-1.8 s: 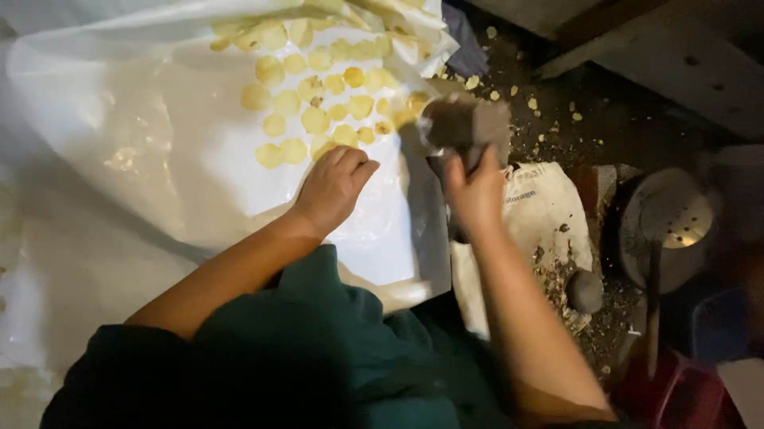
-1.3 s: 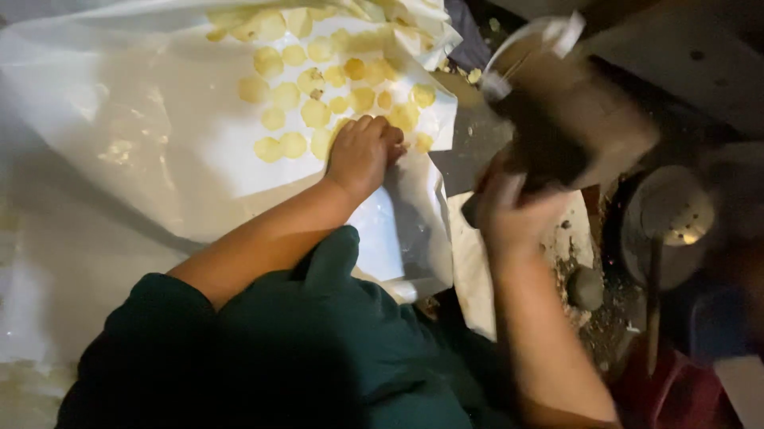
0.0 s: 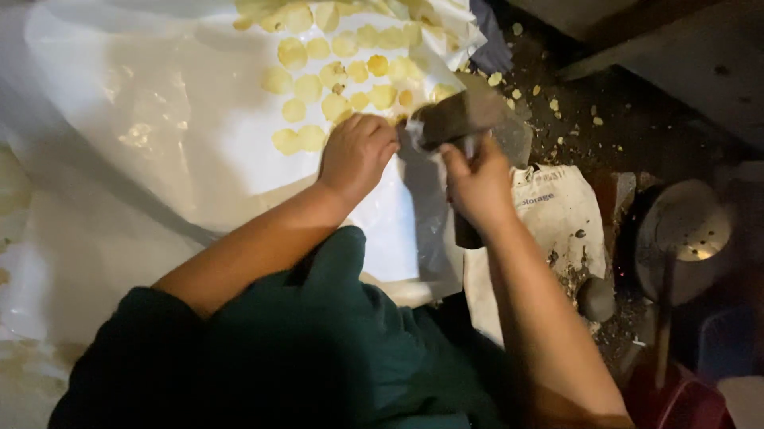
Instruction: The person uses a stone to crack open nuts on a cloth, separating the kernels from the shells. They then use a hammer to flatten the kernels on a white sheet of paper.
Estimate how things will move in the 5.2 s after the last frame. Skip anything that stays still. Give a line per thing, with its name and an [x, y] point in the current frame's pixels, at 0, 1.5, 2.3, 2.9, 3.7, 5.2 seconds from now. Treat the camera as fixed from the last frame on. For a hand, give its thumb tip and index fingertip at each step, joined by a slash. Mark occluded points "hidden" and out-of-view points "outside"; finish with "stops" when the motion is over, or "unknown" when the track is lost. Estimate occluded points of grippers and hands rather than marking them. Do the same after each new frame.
dark hammer: [463, 136] [399, 163] [435, 139] [381, 172] [458, 147] [373, 181]
left hand: [393, 145]/[391, 142] [345, 164]/[345, 135] [345, 171]/[337, 167] [304, 152]/[296, 156] [308, 169]/[299, 141] [264, 148]/[252, 112]
right hand: [443, 152]/[464, 148] [396, 189]/[417, 194] [405, 180]/[420, 179] [367, 193]/[389, 183] [382, 189]/[383, 193] [364, 211]/[386, 206]

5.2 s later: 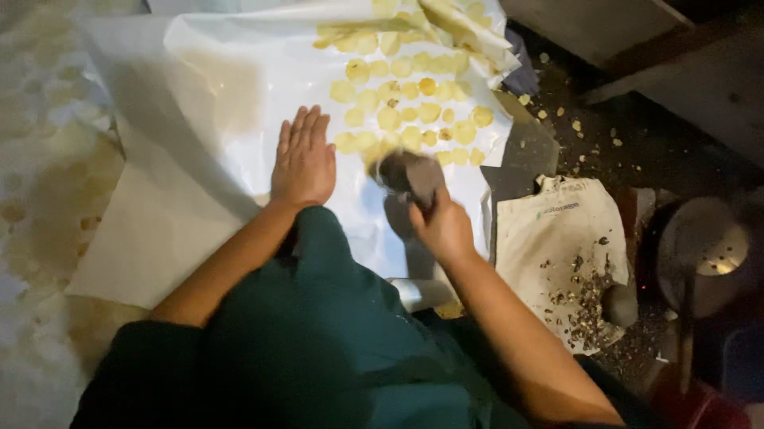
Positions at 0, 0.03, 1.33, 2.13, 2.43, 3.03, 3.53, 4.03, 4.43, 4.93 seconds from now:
dark hammer: [417, 185] [419, 196] [437, 202] [472, 197] [471, 185] [452, 170] stops
long-handled perforated ladle: [692, 280] [692, 280] [692, 280] [692, 280] [692, 280] [694, 282] [738, 318] [749, 308] [736, 306] [728, 301]
glossy white sheet with yellow discs: [298, 155] [298, 155] [360, 140] [337, 130] [370, 115] stops
left hand: [333, 150]/[326, 120] [333, 149]/[327, 120] [419, 42]/[417, 34] [407, 134]/[392, 73] [385, 142]/[354, 74] [558, 259]/[608, 270] [591, 308]/[607, 273] [580, 301]/[598, 273] [577, 299]/[598, 275] [575, 298]/[593, 274]
right hand: [411, 209]/[430, 206] [418, 217]/[436, 215] [432, 217]/[444, 215] [464, 207]/[473, 209] [466, 209]/[492, 201] [668, 333]/[663, 343] [731, 372]/[730, 375] [728, 386]/[742, 362] [727, 371]/[742, 355] [728, 370]/[729, 353]

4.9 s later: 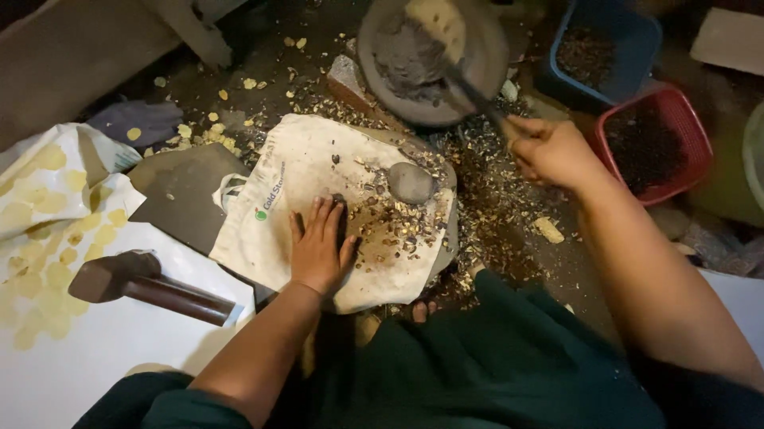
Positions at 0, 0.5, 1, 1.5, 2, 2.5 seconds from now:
long-handled perforated ladle: [463, 81] [484, 77] [478, 71] [468, 80] [483, 102] [483, 102]
left hand: [356, 237]/[342, 205] [356, 236]/[343, 204] [355, 236]/[343, 204] [349, 232]/[340, 200] [370, 322]/[338, 320] [355, 310]/[349, 310]
right hand: [513, 148]/[505, 128] [528, 153]/[542, 144] [518, 161]/[515, 126] [502, 157]/[502, 130] [332, 269]/[315, 237] [475, 217]/[473, 204]

